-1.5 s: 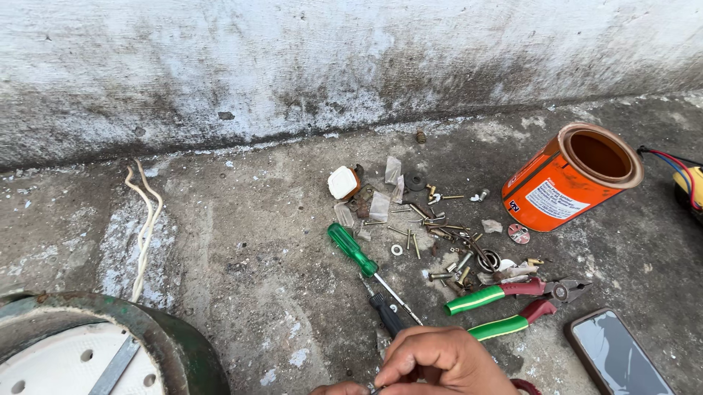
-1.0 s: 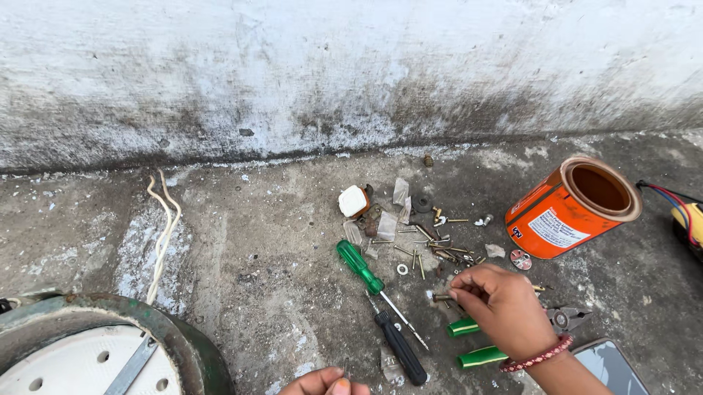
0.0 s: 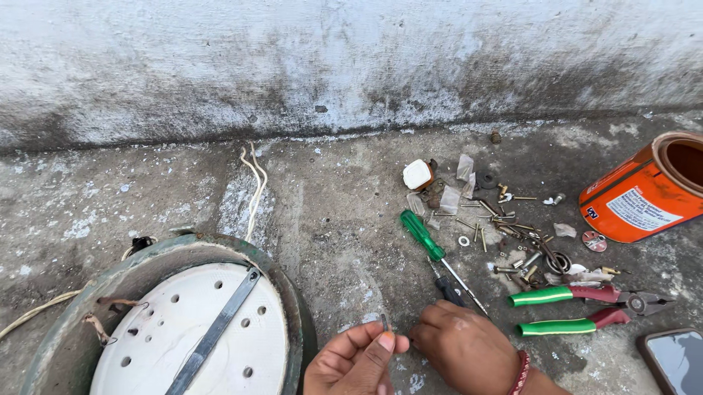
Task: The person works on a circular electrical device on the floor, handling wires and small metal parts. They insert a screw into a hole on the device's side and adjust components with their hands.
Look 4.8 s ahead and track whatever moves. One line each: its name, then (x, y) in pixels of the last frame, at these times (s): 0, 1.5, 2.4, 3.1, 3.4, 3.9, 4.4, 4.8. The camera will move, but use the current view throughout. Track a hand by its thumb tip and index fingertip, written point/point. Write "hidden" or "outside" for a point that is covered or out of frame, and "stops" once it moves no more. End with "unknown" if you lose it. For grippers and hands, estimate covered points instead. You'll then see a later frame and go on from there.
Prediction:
long dark metal screw: (386, 323) outside outside outside outside outside outside outside
left hand: (383, 338)/(382, 335) outside outside outside outside outside outside outside
right hand: (424, 349)/(422, 344) outside outside outside outside outside outside outside

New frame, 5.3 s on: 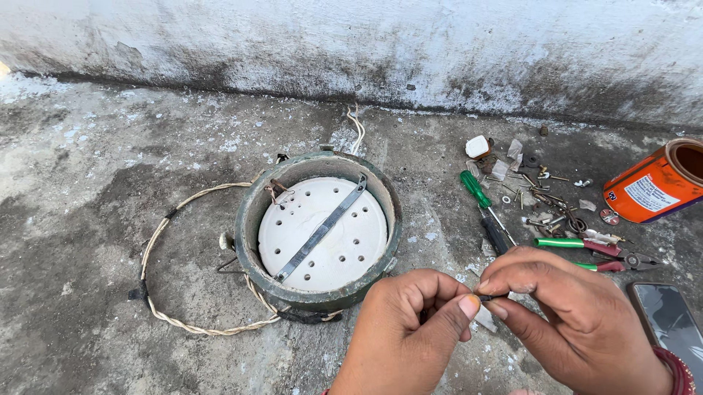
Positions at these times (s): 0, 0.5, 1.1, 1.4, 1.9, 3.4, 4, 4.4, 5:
long dark metal screw: (488, 297) (487, 302) (474, 291) (474, 296) (477, 297) (473, 299) (475, 299) (478, 290) (479, 287)
left hand: (470, 304)/(472, 315) (476, 313)/(474, 316) (452, 295)/(449, 300) (463, 303)/(456, 307) (471, 303)/(461, 304) (471, 311)/(460, 303) (473, 313)/(460, 307) (460, 299)/(450, 298) (461, 298)/(452, 295)
right hand: (494, 313)/(490, 289) (495, 314)/(491, 295) (486, 308)/(479, 284) (481, 309)/(484, 301) (486, 281)/(482, 299) (478, 285)/(477, 305) (486, 298)/(483, 305) (482, 300)/(474, 292) (482, 298)/(472, 294)

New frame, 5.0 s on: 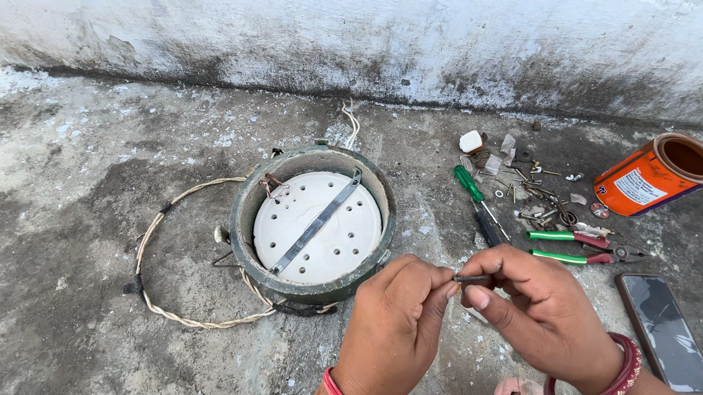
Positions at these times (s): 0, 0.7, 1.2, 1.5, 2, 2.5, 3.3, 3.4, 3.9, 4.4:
long dark metal screw: (472, 279) (476, 281) (472, 280) (465, 290) (467, 290) (464, 291) (465, 285) (463, 288) (461, 293) (471, 285)
small metal nut: (457, 279) (462, 282) (462, 280) (456, 291) (456, 292) (456, 293) (457, 286) (456, 289) (460, 287) (463, 285)
left hand: (454, 288)/(446, 286) (457, 293)/(452, 283) (456, 291)/(453, 278) (466, 305)/(457, 274) (459, 294)/(446, 295) (462, 306)/(456, 284) (456, 300)/(452, 276) (459, 300)/(455, 278) (454, 295)/(437, 299) (458, 306)/(455, 275)
right hand: (475, 289)/(466, 286) (478, 292)/(472, 283) (488, 288)/(472, 289) (486, 287)/(474, 300) (472, 298)/(468, 304) (487, 291)/(472, 305) (487, 285)/(473, 295) (489, 286)/(472, 298) (473, 296)/(469, 300) (493, 286)/(480, 293)

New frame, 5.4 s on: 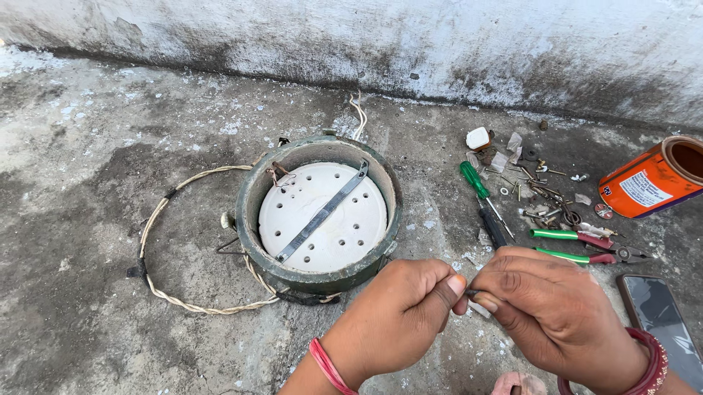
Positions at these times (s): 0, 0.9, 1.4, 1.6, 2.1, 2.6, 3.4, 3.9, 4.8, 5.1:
round green electric heater with white plate and cord: (320, 217) (320, 217) (320, 217) (320, 217) (320, 217) (320, 217) (336, 207) (332, 211) (334, 213) (344, 220)
long dark metal screw: (470, 292) (476, 283) (477, 286) (477, 291) (479, 284) (466, 249) (327, 249) hidden hidden hidden
left hand: (459, 284)/(453, 310) (473, 294)/(465, 277) (467, 289)/(462, 293) (466, 290)/(466, 305) (465, 293)/(460, 297) (449, 261)/(454, 272) (251, 225)/(243, 231) (248, 207)/(240, 240) (257, 220)/(238, 232) (266, 216)/(249, 228)
right hand: (482, 301)/(481, 297) (494, 287)/(488, 300) (483, 293)/(481, 289) (484, 302)/(482, 293) (489, 295)/(483, 288) (470, 272)/(460, 251) (332, 257)/(335, 241) (336, 252)/(340, 239) (393, 205)/(398, 202) (406, 218)/(410, 216)

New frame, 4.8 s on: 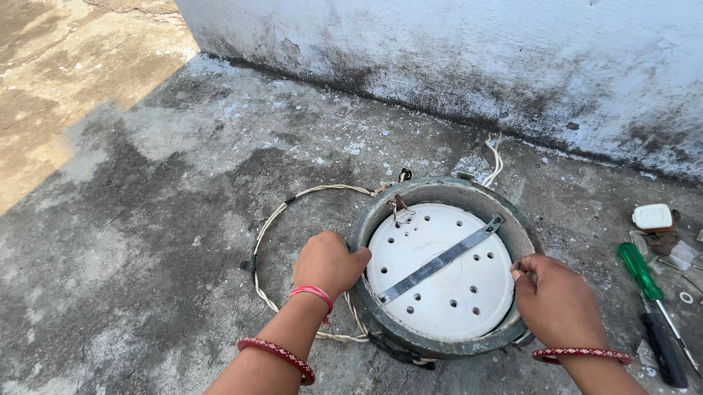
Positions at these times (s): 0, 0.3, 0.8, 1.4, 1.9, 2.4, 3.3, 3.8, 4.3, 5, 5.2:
round green electric heater with white plate and cord: (445, 267) (454, 278) (499, 314) (520, 336) (519, 332) (519, 332) (519, 332) (519, 332) (522, 336) stops
long dark metal screw: hidden hidden hidden (430, 303) (424, 308) (425, 303) (426, 295) hidden hidden (413, 306) (413, 305)
left hand: (365, 254)/(343, 260) (375, 252)/(355, 259) (421, 290)/(388, 295) (399, 320)/(391, 332) (400, 308)/(387, 325) (405, 313)/(387, 322) (404, 316)/(391, 315) (394, 309)/(390, 316) (405, 298)/(407, 301) (401, 284)/(411, 292) (394, 285)/(400, 287)
right hand: (517, 276)/(522, 272) (531, 296)/(535, 293) (588, 327)/(599, 330) (438, 307)/(435, 301) (435, 312)/(430, 308) (426, 310)/(425, 301) (426, 307)/(427, 290) (430, 310)/(432, 293) (405, 326)/(432, 290) (419, 313)/(451, 304) (418, 311)/(448, 303)

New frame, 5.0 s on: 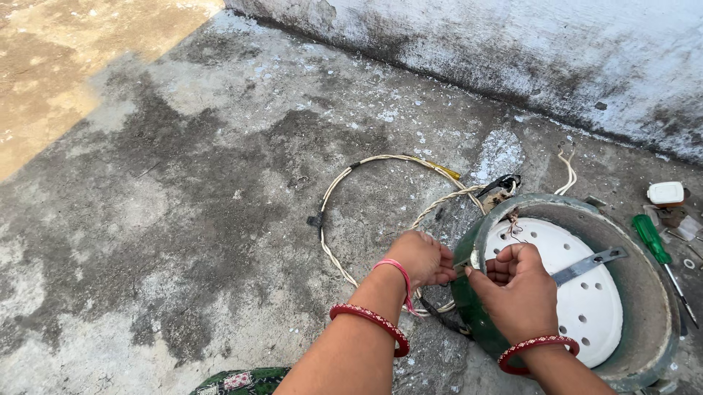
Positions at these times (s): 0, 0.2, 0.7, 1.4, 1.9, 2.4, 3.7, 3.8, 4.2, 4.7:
left hand: (439, 246)/(448, 253) (434, 246)/(439, 248) (448, 260)/(452, 265) (460, 259)/(459, 259) (458, 269)/(459, 261) (455, 266)/(459, 258) (459, 266)/(462, 256) (456, 264)/(459, 253) (461, 266)/(462, 262) (460, 263)/(462, 264)

